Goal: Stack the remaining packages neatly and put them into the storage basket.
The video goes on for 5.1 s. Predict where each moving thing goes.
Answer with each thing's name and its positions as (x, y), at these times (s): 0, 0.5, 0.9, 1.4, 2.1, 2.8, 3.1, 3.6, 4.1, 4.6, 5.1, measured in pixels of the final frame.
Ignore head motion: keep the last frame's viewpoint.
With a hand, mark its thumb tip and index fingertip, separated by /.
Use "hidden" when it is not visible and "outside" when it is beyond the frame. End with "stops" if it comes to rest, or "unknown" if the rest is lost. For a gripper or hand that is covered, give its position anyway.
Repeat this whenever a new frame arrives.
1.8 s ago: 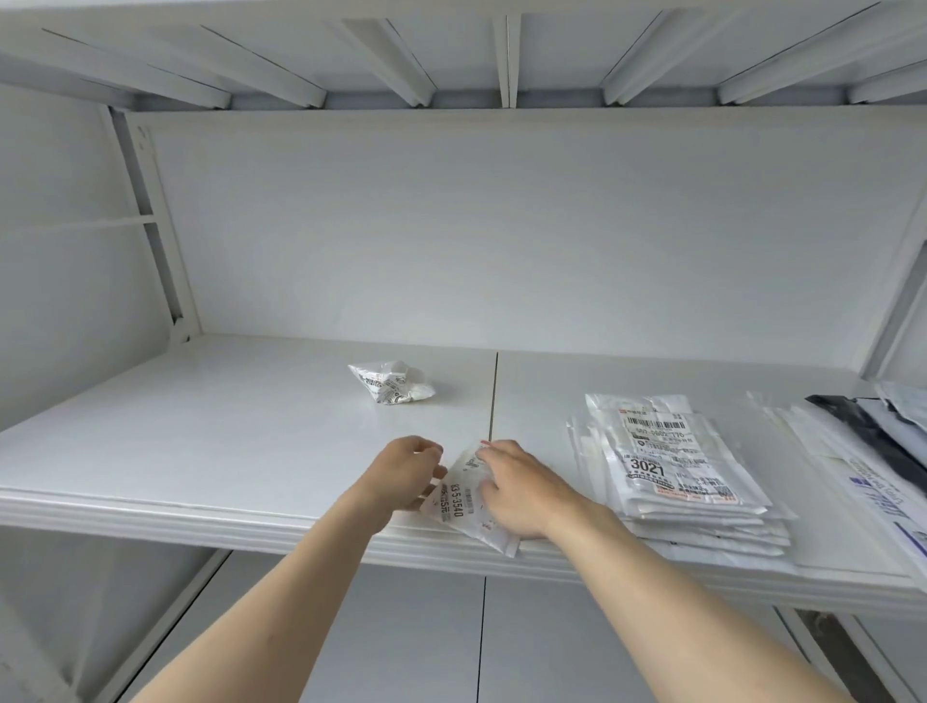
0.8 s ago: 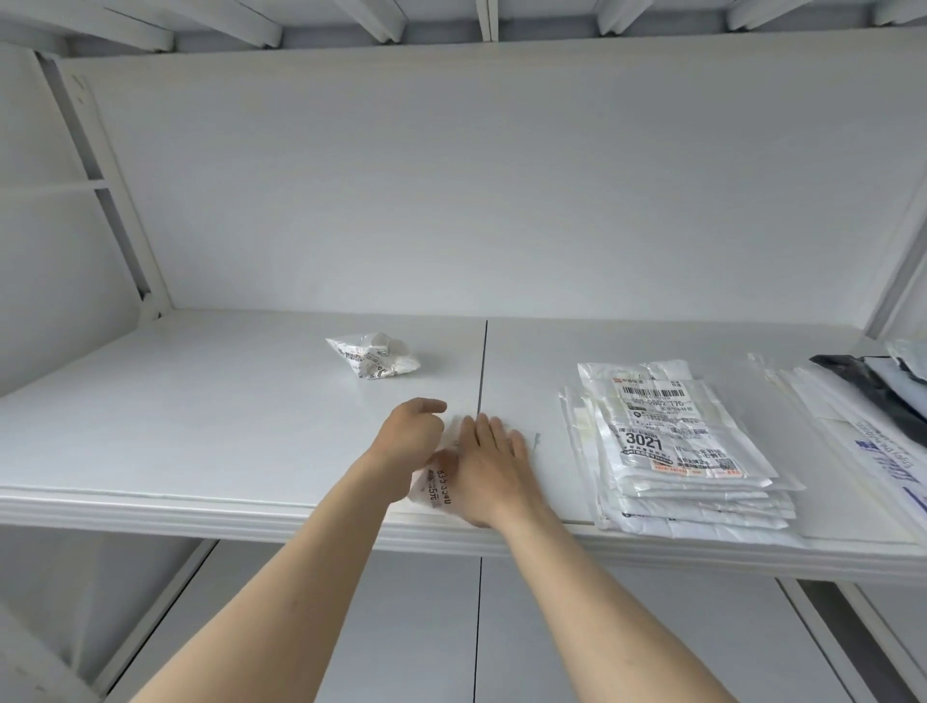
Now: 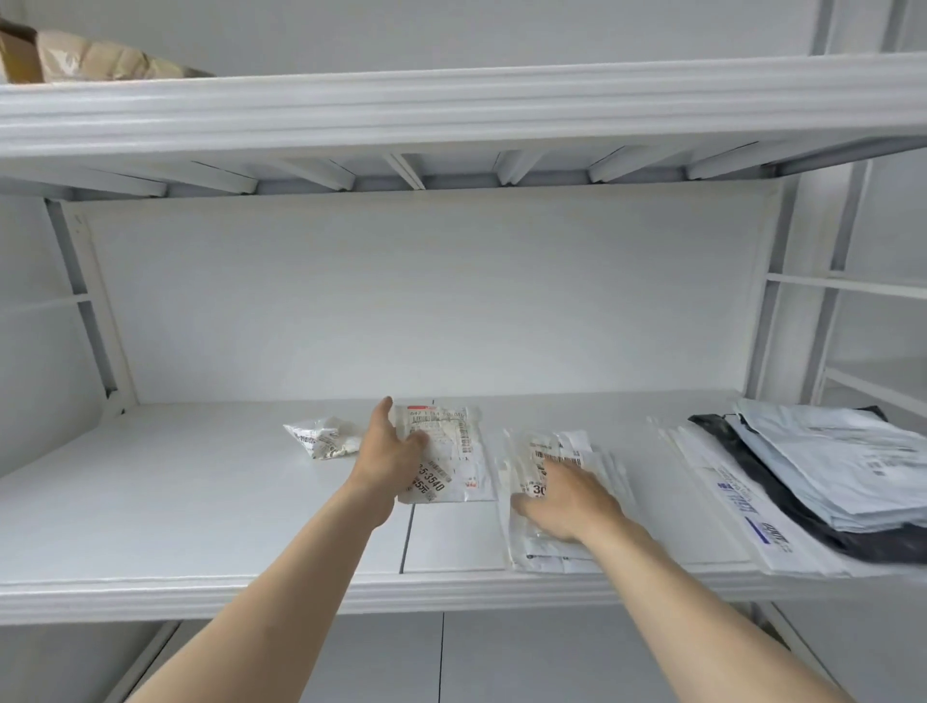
small white packet labelled 3540: (440, 454) (492, 453) (551, 455) hidden hidden hidden hidden hidden hidden hidden hidden
crumpled white packet labelled 4011: (324, 438) (324, 438) (324, 438) (324, 438) (324, 438) (324, 438) (324, 438) (335, 429) (374, 445) (373, 481) (374, 504)
white packet labelled 3021: (562, 471) (600, 430) (628, 386) (557, 478) (564, 477) stops
left hand: (416, 429)/(384, 395) (463, 429)/(439, 396) (523, 441)/(519, 412) (517, 458)/(537, 471) (538, 471)/(520, 458) (409, 459)/(384, 425) (332, 462)/(340, 443) (318, 456)/(340, 432) (336, 434)/(343, 410) (317, 447)/(313, 412) (398, 507)/(392, 467)
right hand: (512, 494)/(538, 467) (618, 434)/(605, 449) (647, 399)/(644, 409) (565, 436)/(556, 427) (589, 461)/(614, 452) (477, 447)/(474, 430) (409, 507)/(404, 503) (400, 506)/(394, 508) (363, 482)/(428, 414) (419, 457)/(428, 478) (397, 479)/(400, 479)

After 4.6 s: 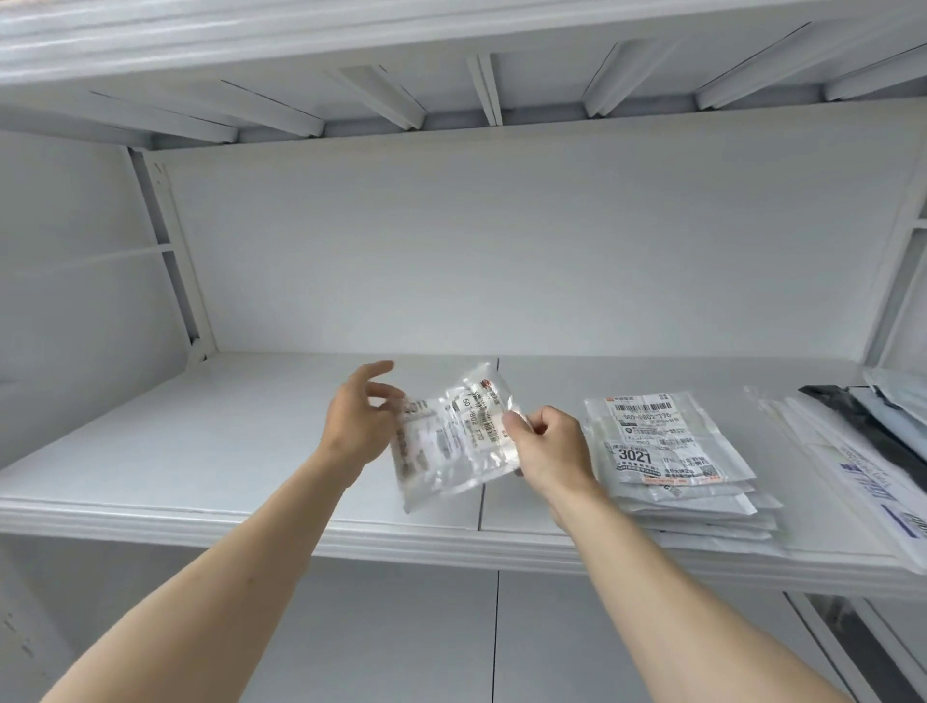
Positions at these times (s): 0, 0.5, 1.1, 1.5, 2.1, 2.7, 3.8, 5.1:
crumpled white packet labelled 4011: (453, 436) (450, 459) (435, 480) (435, 479) (483, 484) (521, 453) (654, 468) hidden
white packet labelled 3021: (659, 439) (659, 439) (659, 439) (659, 439) (659, 439) (651, 439) (674, 403) (674, 425)
stack of small white packets: (674, 475) (674, 475) (674, 475) (674, 475) (674, 475) (674, 475) (674, 475) (686, 456)
left hand: (396, 399)/(392, 363) (477, 465)/(469, 424) (482, 501)/(488, 444) (482, 497)/(488, 443) (496, 486)/(458, 438) (512, 413)/(515, 423) (624, 409)/(620, 412) (666, 419)/(603, 385)
right hand: (503, 414)/(513, 437) (477, 436)/(478, 437) (456, 453)/(460, 437) (457, 455)/(461, 438) (545, 394)/(549, 366) (655, 450)/(655, 442) (674, 421)/(682, 398) (704, 433)/(723, 445)

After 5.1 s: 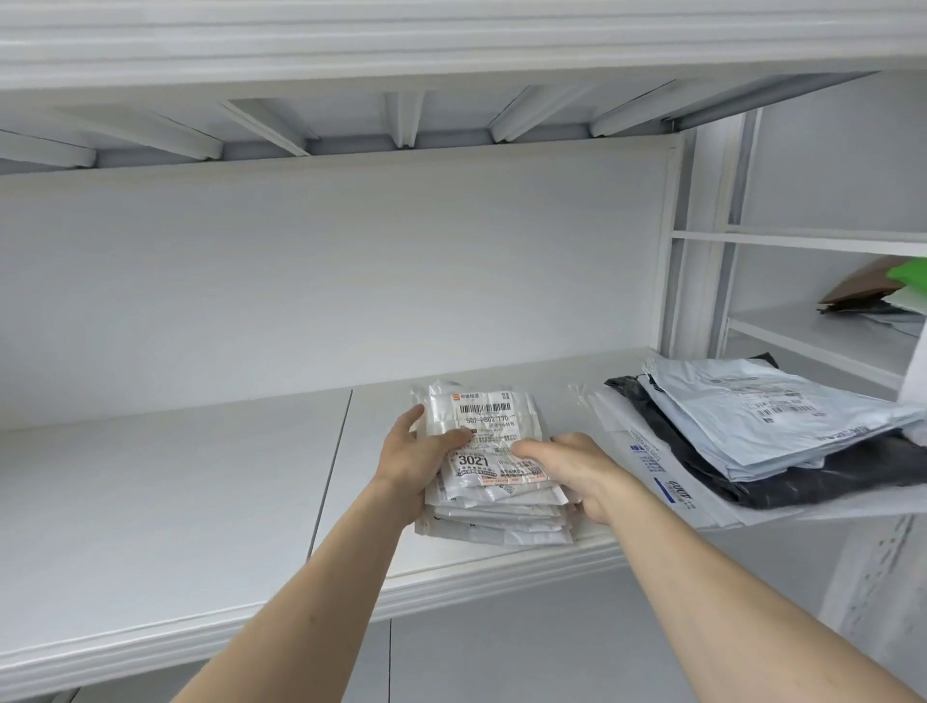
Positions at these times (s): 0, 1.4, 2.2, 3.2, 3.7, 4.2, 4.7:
white packet labelled 3021: (490, 439) (744, 399) (603, 419) (487, 444) (485, 457) (489, 451) (477, 440)
stack of small white packets: (492, 471) (759, 412) (620, 430) (487, 459) (487, 472) (488, 466) (478, 456)
pile of large white, black and grey mailers: (760, 438) (760, 438) (633, 467) (488, 490) (494, 495) (494, 495) (481, 494)
left hand: (473, 439)/(425, 410) (747, 382)/(653, 393) (604, 402)/(532, 410) (489, 418)/(483, 378) (491, 420)/(483, 395) (481, 415)/(487, 390) (386, 441)/(400, 453)
right hand: (507, 446)/(531, 451) (785, 381)/(792, 386) (640, 397)/(665, 420) (479, 393)/(479, 389) (493, 410)/(484, 415) (497, 407)/(487, 393) (496, 419)/(473, 394)

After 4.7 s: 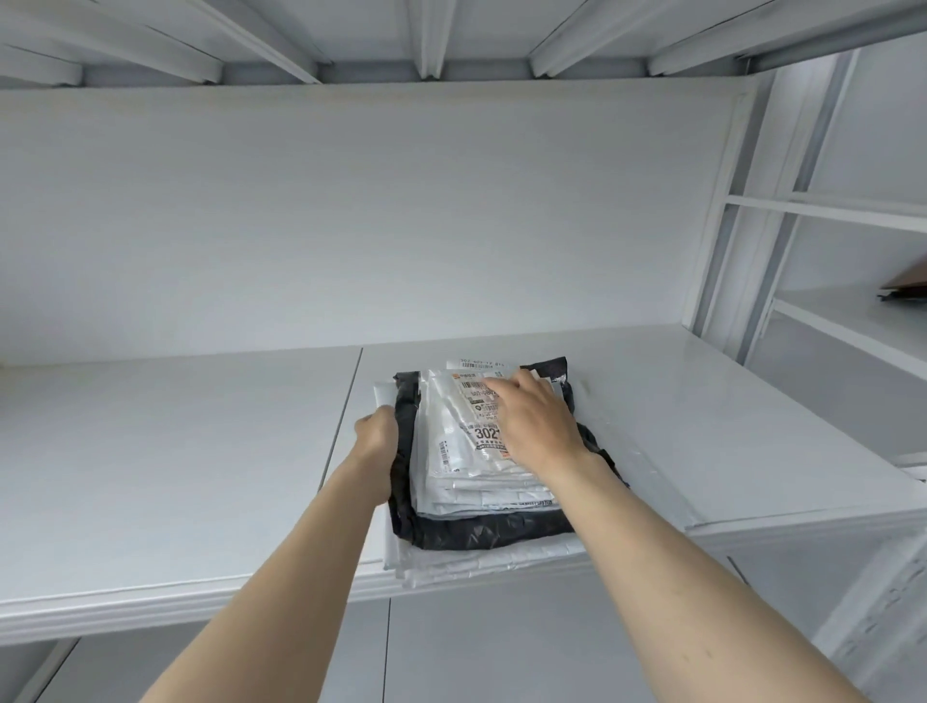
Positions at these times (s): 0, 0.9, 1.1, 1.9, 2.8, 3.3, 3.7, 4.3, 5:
white packet labelled 3021: (485, 417) (464, 497) (450, 579) outside outside outside outside outside outside
stack of small white packets: (485, 439) (452, 528) (429, 619) outside outside outside outside outside outside
pile of large white, black and grey mailers: (485, 478) (419, 597) outside outside outside outside outside outside outside
left hand: (388, 415)/(403, 427) (275, 495)/(405, 478) (247, 581)/(361, 574) outside outside outside outside outside outside
right hand: (507, 401)/(484, 371) (469, 473)/(465, 419) (449, 559)/(447, 483) outside outside outside outside outside outside

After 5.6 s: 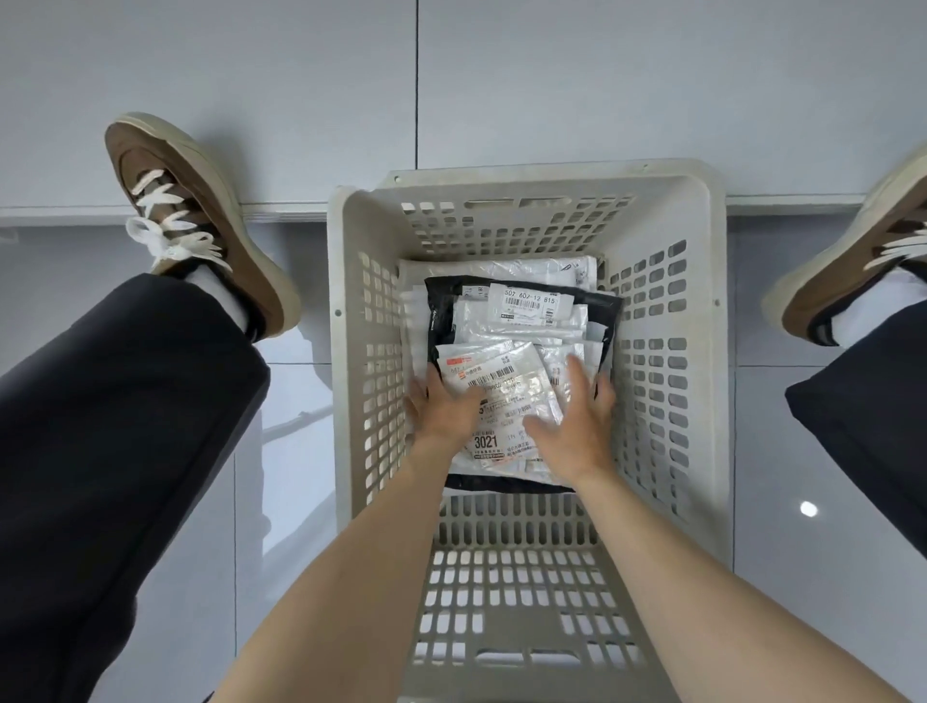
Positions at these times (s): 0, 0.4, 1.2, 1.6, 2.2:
white packet labelled 3021: (500, 401) (498, 400) (498, 395) (502, 381) (505, 380)
stack of small white packets: (517, 406) (515, 404) (514, 393) (514, 387) (514, 380)
left hand: (483, 384)/(429, 364) (474, 356)/(415, 355) (454, 343)/(436, 348) (488, 395)/(448, 377) (504, 398)/(503, 365)
right hand: (530, 414)/(568, 351) (537, 384)/(607, 367) (544, 365)/(590, 360) (514, 427)/(509, 378) (522, 406)/(510, 365)

